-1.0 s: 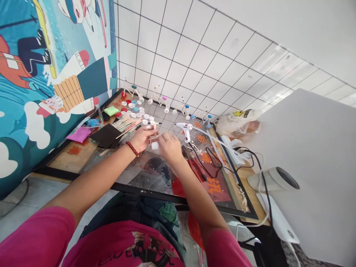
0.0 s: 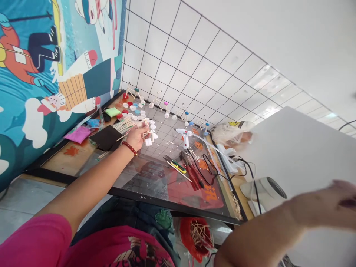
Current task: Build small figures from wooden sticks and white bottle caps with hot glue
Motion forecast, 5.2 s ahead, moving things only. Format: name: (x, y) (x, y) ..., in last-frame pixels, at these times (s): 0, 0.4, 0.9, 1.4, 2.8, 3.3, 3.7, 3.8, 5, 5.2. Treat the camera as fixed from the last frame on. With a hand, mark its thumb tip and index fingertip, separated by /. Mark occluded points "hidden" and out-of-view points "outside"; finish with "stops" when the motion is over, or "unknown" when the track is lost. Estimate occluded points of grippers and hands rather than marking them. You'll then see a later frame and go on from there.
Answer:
wooden stick frame with white bottle cap: (148, 136) (155, 141) (165, 139) (169, 139) (162, 142) (162, 141) (161, 140) (161, 137) (164, 141) (164, 141)
left hand: (151, 127)/(146, 124) (159, 132)/(155, 130) (162, 141)/(161, 137) (148, 116)/(145, 121) (159, 143)/(160, 141) (160, 143)/(160, 141) (161, 141)/(159, 138) (162, 140)/(159, 137) (161, 145)/(160, 138) (162, 150)/(161, 138)
right hand: (352, 181)/(323, 173) (160, 143)/(160, 140) (167, 141)/(165, 144) (171, 139)/(169, 142) unknown

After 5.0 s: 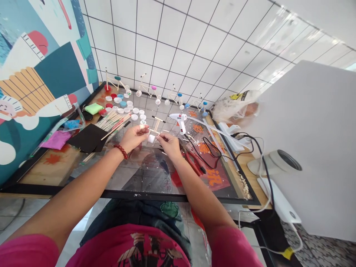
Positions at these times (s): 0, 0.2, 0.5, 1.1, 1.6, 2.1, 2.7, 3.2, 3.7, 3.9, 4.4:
wooden stick frame with white bottle cap: (155, 131) (155, 131) (154, 132) (155, 131) (151, 130) (148, 127) (143, 119) (144, 123) (145, 123) stops
left hand: (151, 137)/(150, 128) (153, 142)/(152, 129) (152, 142)/(151, 127) (153, 142)/(152, 127) (154, 140)/(153, 125) (150, 139)/(153, 123) (145, 126)/(148, 117) (147, 130)/(149, 118) (148, 132)/(149, 119) (147, 129)/(148, 118) (154, 133)/(149, 121)
right hand: (156, 137)/(155, 139) (156, 137)/(155, 138) (155, 138)/(155, 137) (160, 135)/(159, 134) (157, 136)/(156, 135) (159, 134)/(157, 132) (185, 123)/(180, 133) (164, 129)/(161, 136) (153, 140)/(151, 142) (160, 135)/(158, 137) (190, 121)/(185, 125)

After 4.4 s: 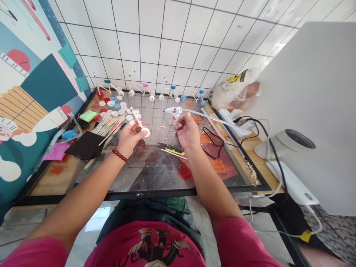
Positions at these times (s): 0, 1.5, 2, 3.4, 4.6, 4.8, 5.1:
wooden stick frame with white bottle cap: (140, 124) (145, 124) (150, 129) (152, 132) (152, 131) (151, 132) (150, 136)
left hand: (148, 132)/(141, 120) (150, 132)/(148, 129) (154, 140)/(150, 129) (150, 135)/(149, 130) (151, 137)/(149, 130) (151, 135)/(150, 131) (151, 134)/(150, 137)
right hand: (181, 114)/(178, 119) (188, 115)/(188, 112) (152, 133)/(153, 134) (155, 132)/(152, 132) (155, 135)/(153, 131) (154, 135)/(151, 133) (154, 132)/(154, 128)

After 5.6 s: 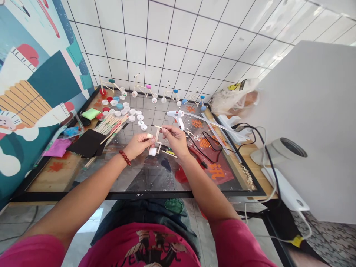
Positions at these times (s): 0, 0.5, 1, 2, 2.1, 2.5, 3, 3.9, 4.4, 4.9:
wooden stick frame with white bottle cap: (156, 142) (155, 143) (156, 135) (150, 125) (149, 125) (153, 135) (153, 137) (140, 142) (140, 144) (147, 129)
left hand: (157, 140)/(153, 147) (158, 141)/(153, 147) (159, 145)/(154, 131) (151, 134)/(153, 123) (151, 135)/(153, 124) (154, 143)/(154, 131) (153, 145)/(156, 131) (131, 165)/(133, 158) (123, 157)/(124, 159) (123, 151)/(124, 153)
right hand: (162, 130)/(160, 128) (157, 134)/(157, 135) (163, 127)/(161, 129) (155, 134)/(156, 128) (155, 134)/(156, 128) (154, 140)/(150, 133) (160, 142)/(153, 132) (147, 152)/(146, 137) (146, 154)/(147, 138) (150, 138)/(150, 133)

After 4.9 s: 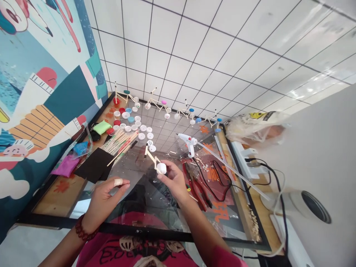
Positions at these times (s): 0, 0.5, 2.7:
wooden stick frame with white bottle cap: (156, 162) (162, 169) (146, 164)
long wooden stick: (193, 198) hidden (183, 189)
left hand: (129, 184)/(130, 184) (131, 178)/(133, 177) (114, 192)/(117, 187)
right hand: (159, 175)/(159, 163) (159, 183)/(155, 170) (192, 195)/(189, 195)

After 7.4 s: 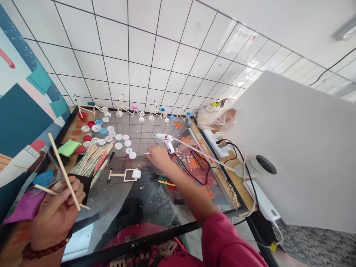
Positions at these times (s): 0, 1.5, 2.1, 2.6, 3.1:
long wooden stick: hidden (135, 161) (126, 166) (116, 180) (102, 180)
second wooden stick: hidden hidden (122, 188) (114, 206) (104, 209)
short wooden stick piece: hidden (142, 180) (151, 168) (151, 159) (149, 156)
right hand: (150, 155)/(150, 153) (147, 179)/(141, 182) (152, 166)/(152, 167) (155, 159)/(154, 159) (155, 157)/(154, 157)

